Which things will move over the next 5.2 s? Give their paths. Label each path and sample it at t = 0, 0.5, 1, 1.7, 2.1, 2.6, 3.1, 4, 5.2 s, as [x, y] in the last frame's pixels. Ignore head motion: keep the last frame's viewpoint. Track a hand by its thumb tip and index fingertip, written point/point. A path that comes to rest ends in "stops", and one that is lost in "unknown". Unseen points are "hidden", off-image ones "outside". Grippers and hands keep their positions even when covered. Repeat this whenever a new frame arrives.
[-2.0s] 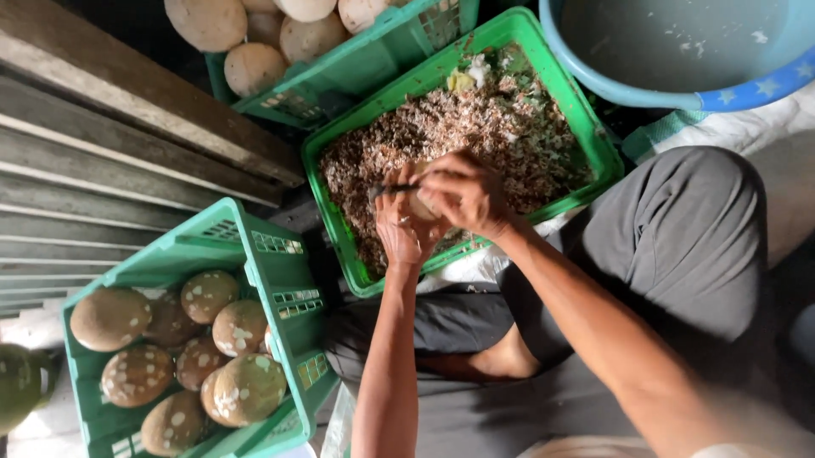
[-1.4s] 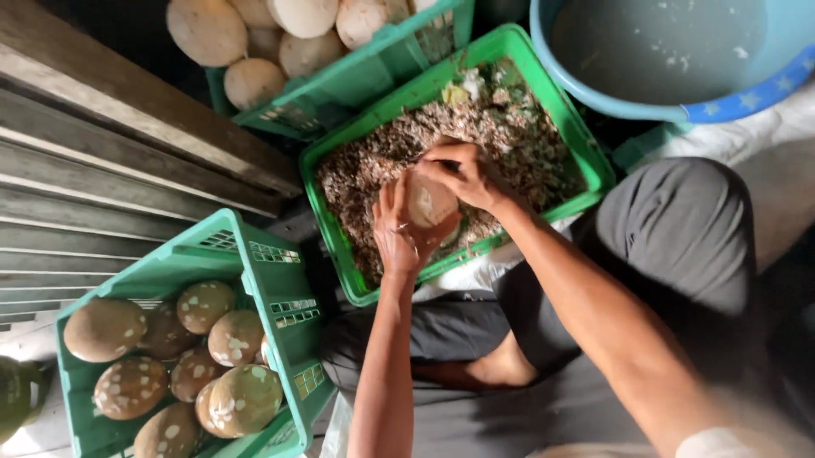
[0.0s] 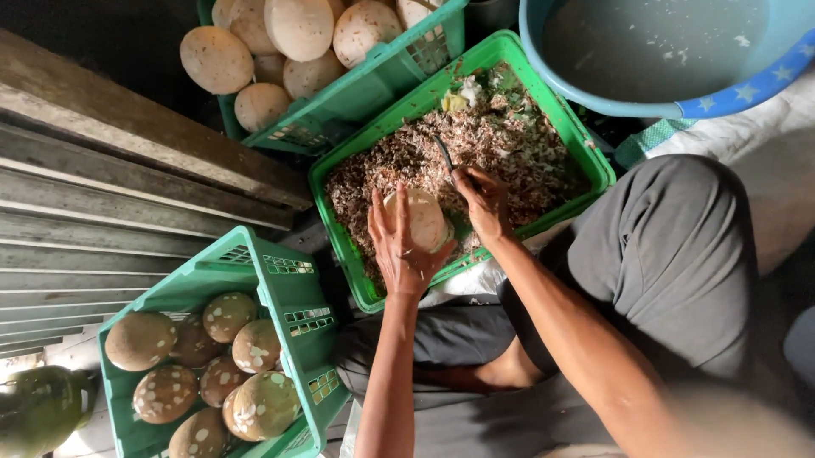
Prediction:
pale peeled coconut: [418, 221] [417, 220] [413, 221] [415, 228] [413, 226] [416, 231] [416, 234] [415, 238] [417, 229]
small dark peeling knife: [451, 163] [435, 183] [392, 225] [442, 159] [439, 154] [433, 172] [429, 169] [398, 208] [438, 170]
left hand: [451, 245]/[400, 183] [462, 252]/[379, 177] [452, 237]/[401, 186] [454, 252]/[397, 185] [447, 243]/[393, 189] [422, 224]/[403, 194] [415, 229]/[398, 200] [418, 225]/[399, 205] [429, 211]/[386, 194]
right hand: [451, 173]/[448, 171] [439, 189]/[436, 187] [410, 218]/[409, 217] [441, 165]/[441, 165] [438, 163]/[438, 162] [432, 177]/[431, 175] [431, 179]/[430, 180] [409, 213]/[408, 213] [443, 180]/[439, 181]

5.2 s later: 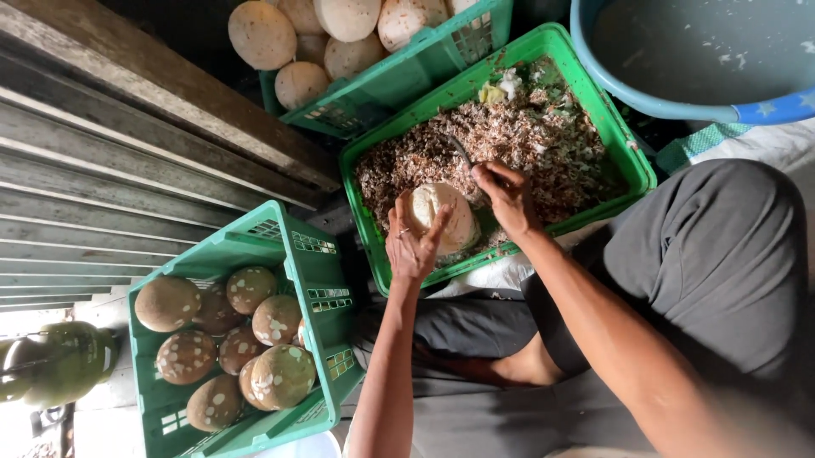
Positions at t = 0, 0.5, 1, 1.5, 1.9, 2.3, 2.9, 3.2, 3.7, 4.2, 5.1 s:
pale peeled coconut: [441, 218] [440, 214] [447, 212] [445, 212] [441, 203] [444, 201] [448, 206] [445, 210] [436, 206] [444, 210] [455, 202]
small dark peeling knife: [467, 159] [444, 179] [442, 174] [431, 181] [431, 191] [447, 180] [452, 165] [468, 154] [412, 220] [461, 159] [470, 166]
left hand: [455, 200]/[412, 180] [470, 239]/[432, 182] [471, 240]/[429, 181] [474, 234]/[426, 182] [468, 231]/[419, 165] [466, 225]/[422, 168] [475, 227]/[423, 171] [477, 223]/[410, 164] [464, 212]/[426, 176] [475, 241]/[422, 164] [483, 223]/[434, 165]
right hand: [472, 170]/[467, 171] [449, 187]/[448, 185] [446, 183]/[446, 182] [443, 185]/[443, 185] [442, 195]/[443, 197] [452, 186]/[450, 184] [449, 169]/[449, 172] [475, 166]/[475, 168] [420, 216]/[420, 214] [463, 167]/[460, 169] [471, 173]/[470, 175]

